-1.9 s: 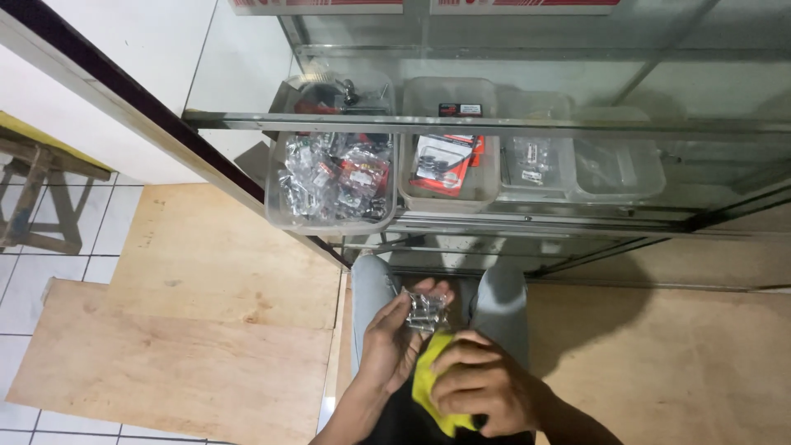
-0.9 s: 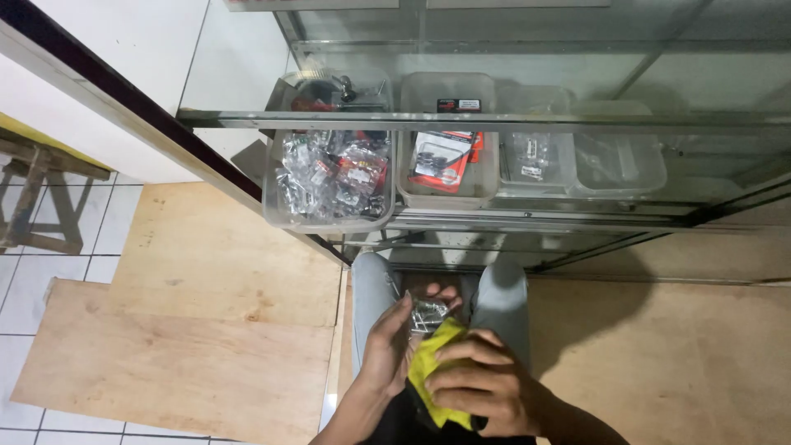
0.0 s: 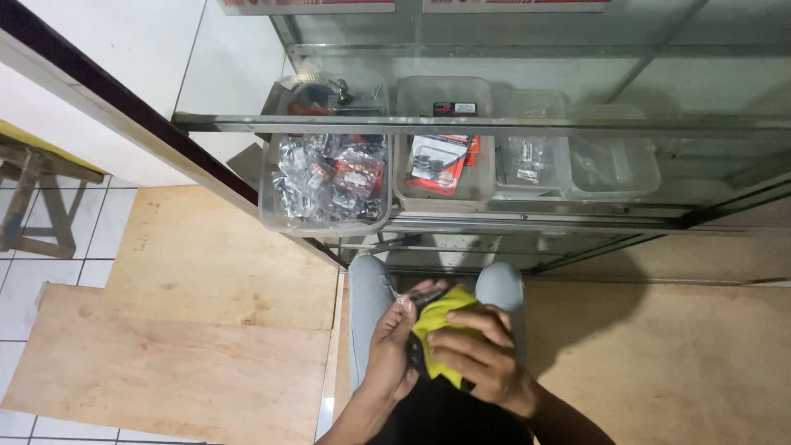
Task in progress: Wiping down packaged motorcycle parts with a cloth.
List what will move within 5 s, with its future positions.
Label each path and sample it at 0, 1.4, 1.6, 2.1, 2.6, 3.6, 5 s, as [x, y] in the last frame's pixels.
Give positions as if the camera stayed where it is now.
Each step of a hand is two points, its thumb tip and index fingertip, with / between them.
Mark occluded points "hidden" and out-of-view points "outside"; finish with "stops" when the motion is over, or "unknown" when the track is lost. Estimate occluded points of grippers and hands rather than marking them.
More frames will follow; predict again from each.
yellow and black cloth: [440, 329] [436, 326] [469, 293] [456, 304] [440, 320] [449, 307] [445, 299]
left hand: [412, 303]/[433, 283] [400, 302]/[424, 278] [388, 298]/[412, 278] [391, 299]/[415, 278] [399, 300]/[426, 282] [402, 301]/[417, 278] [393, 299]/[417, 275]
right hand: [424, 363]/[427, 353] [415, 351]/[423, 340] [452, 295]/[463, 292] [437, 312]/[447, 311] [421, 344]/[426, 340] [432, 326]/[438, 324] [429, 307]/[436, 305]

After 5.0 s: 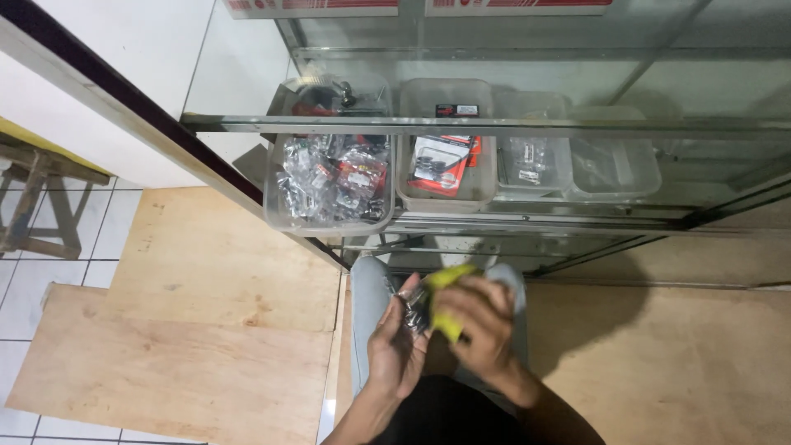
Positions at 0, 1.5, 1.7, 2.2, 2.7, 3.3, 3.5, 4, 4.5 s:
yellow and black cloth: [445, 299] [481, 327] [495, 326] [500, 327] [501, 320] [519, 304] [530, 298] [488, 300] [473, 301]
clear packet of metal parts: [414, 307] hidden hidden [528, 154] stops
clear packet of metal parts with white label: hidden hidden hidden hidden hidden [411, 287] [427, 288] [444, 308] [436, 299]
left hand: [394, 299]/[417, 276] [510, 141]/[501, 114] [514, 147]/[503, 130] [353, 146]/[354, 114] [336, 131]/[325, 104] [405, 288]/[400, 267] [426, 294]/[419, 274] [435, 315]/[449, 296] [432, 325]/[445, 288]
right hand: [429, 308]/[436, 305] [488, 341]/[493, 312] [497, 339]/[504, 309] [502, 339]/[501, 317] [507, 335]/[507, 301] [517, 321]/[526, 286] [535, 303]/[540, 286] [464, 323]/[473, 318] [450, 319]/[460, 313]

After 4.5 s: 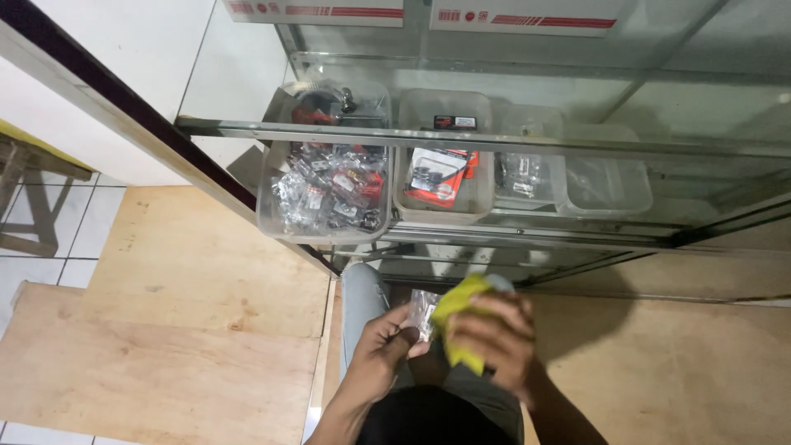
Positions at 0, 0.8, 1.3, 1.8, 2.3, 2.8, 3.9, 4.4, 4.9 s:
yellow and black cloth: [460, 318] [435, 347] [463, 310] [474, 297] [487, 278] [478, 283] [487, 289] [482, 282] [484, 279]
clear packet of metal parts with white label: [423, 314] [426, 311] [433, 334] [429, 329] [429, 323] [430, 327] [425, 323] [429, 325] [433, 329]
right hand: [436, 334]/[446, 329] [422, 380]/[423, 376] [450, 328]/[452, 325] [468, 308]/[469, 307] [487, 275]/[484, 276] [469, 289]/[475, 287] [476, 291]/[485, 287] [474, 283]/[479, 282] [476, 284]/[478, 281]

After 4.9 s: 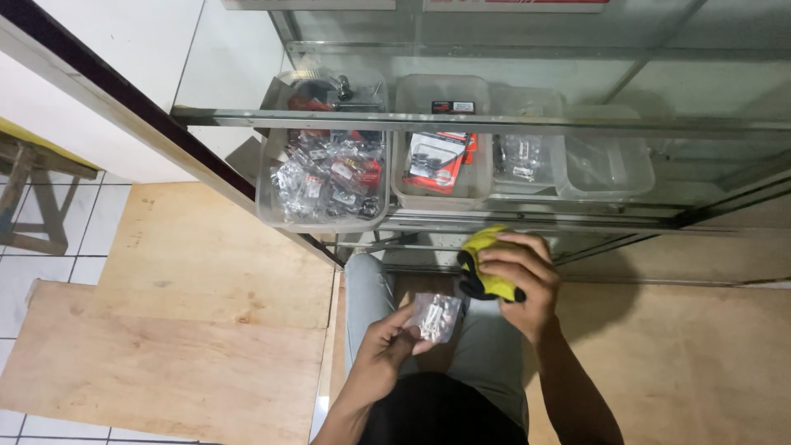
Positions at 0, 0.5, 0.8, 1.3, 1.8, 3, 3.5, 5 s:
yellow and black cloth: [486, 266] [487, 273] [435, 342] [434, 340] [432, 337] [465, 319] [458, 311] [453, 296]
clear packet of metal parts with white label: [435, 316] [422, 309] [424, 298] [423, 299] [424, 295] [413, 309] [417, 310] [409, 291]
left hand: [417, 339]/[432, 302] [414, 327]/[424, 290] [418, 334]/[428, 293] [418, 337]/[431, 296] [424, 346]/[436, 295] [400, 326]/[411, 292] [415, 334]/[429, 299] [397, 298]/[418, 281]
right hand: [478, 271]/[479, 268] [473, 279]/[484, 276] [421, 368]/[424, 363] [422, 360]/[425, 359] [421, 369]/[425, 361] [452, 346]/[454, 336] [441, 334]/[445, 329] [428, 314]/[433, 308]

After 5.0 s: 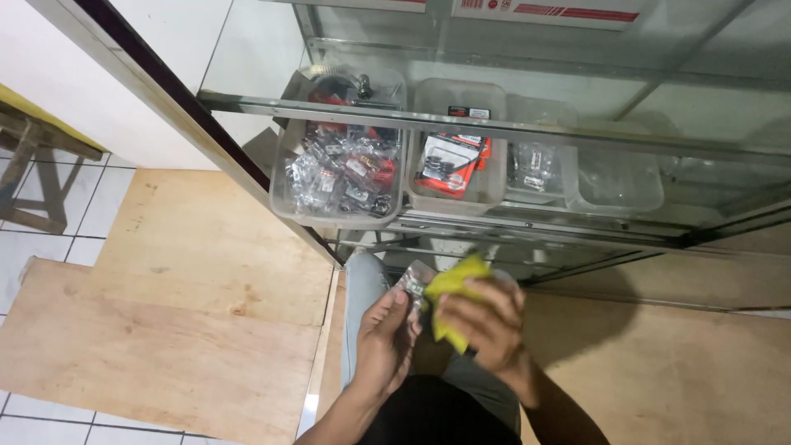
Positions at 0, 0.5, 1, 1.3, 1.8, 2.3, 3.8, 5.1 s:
yellow and black cloth: [456, 297] [447, 310] [441, 310] [460, 306] [480, 276] [486, 259] [475, 262] [492, 292]
clear packet of metal parts with white label: [414, 289] [418, 292] [421, 294] [423, 296] [428, 300] [422, 301] stops
left hand: [402, 295]/[423, 279] [421, 326]/[430, 300] [418, 334]/[432, 284] [427, 317]/[431, 276] [423, 319]/[432, 281] [419, 314]/[427, 278] [422, 324]/[431, 284] [414, 304]/[428, 285]
right hand: [430, 313]/[436, 307] [430, 324]/[434, 322] [423, 322]/[427, 319] [437, 327]/[446, 312] [474, 280]/[479, 274] [486, 264]/[482, 250] [476, 262]/[472, 257] [497, 315]/[510, 268]

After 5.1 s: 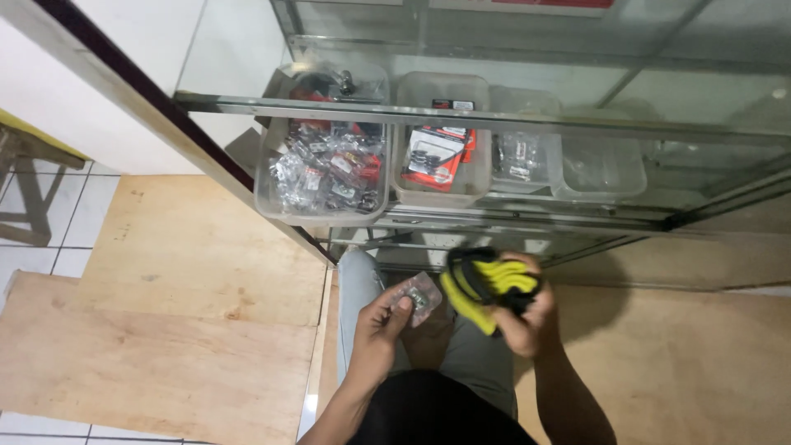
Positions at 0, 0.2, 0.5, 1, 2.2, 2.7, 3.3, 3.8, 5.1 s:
yellow and black cloth: [487, 286] [447, 298] [469, 310] [463, 307] [430, 324] [429, 342] [433, 332] [491, 261] [471, 293]
clear packet of metal parts with white label: [417, 299] [410, 309] [406, 288] [399, 278] [420, 284] [426, 286] [424, 286] [419, 296] [415, 294]
left hand: [408, 301]/[422, 281] [407, 300]/[420, 280] [393, 289]/[409, 270] [386, 279]/[402, 262] [416, 311]/[427, 278] [417, 305]/[430, 271] [423, 311]/[429, 273] [412, 310]/[420, 275] [407, 305]/[418, 275]
right hand: [492, 309]/[505, 262] [460, 315]/[455, 283] [481, 328]/[466, 300] [464, 318]/[470, 283] [418, 346]/[413, 350] [412, 372]/[414, 370] [419, 371]/[417, 360] [490, 259]/[489, 253] [457, 308]/[462, 297]

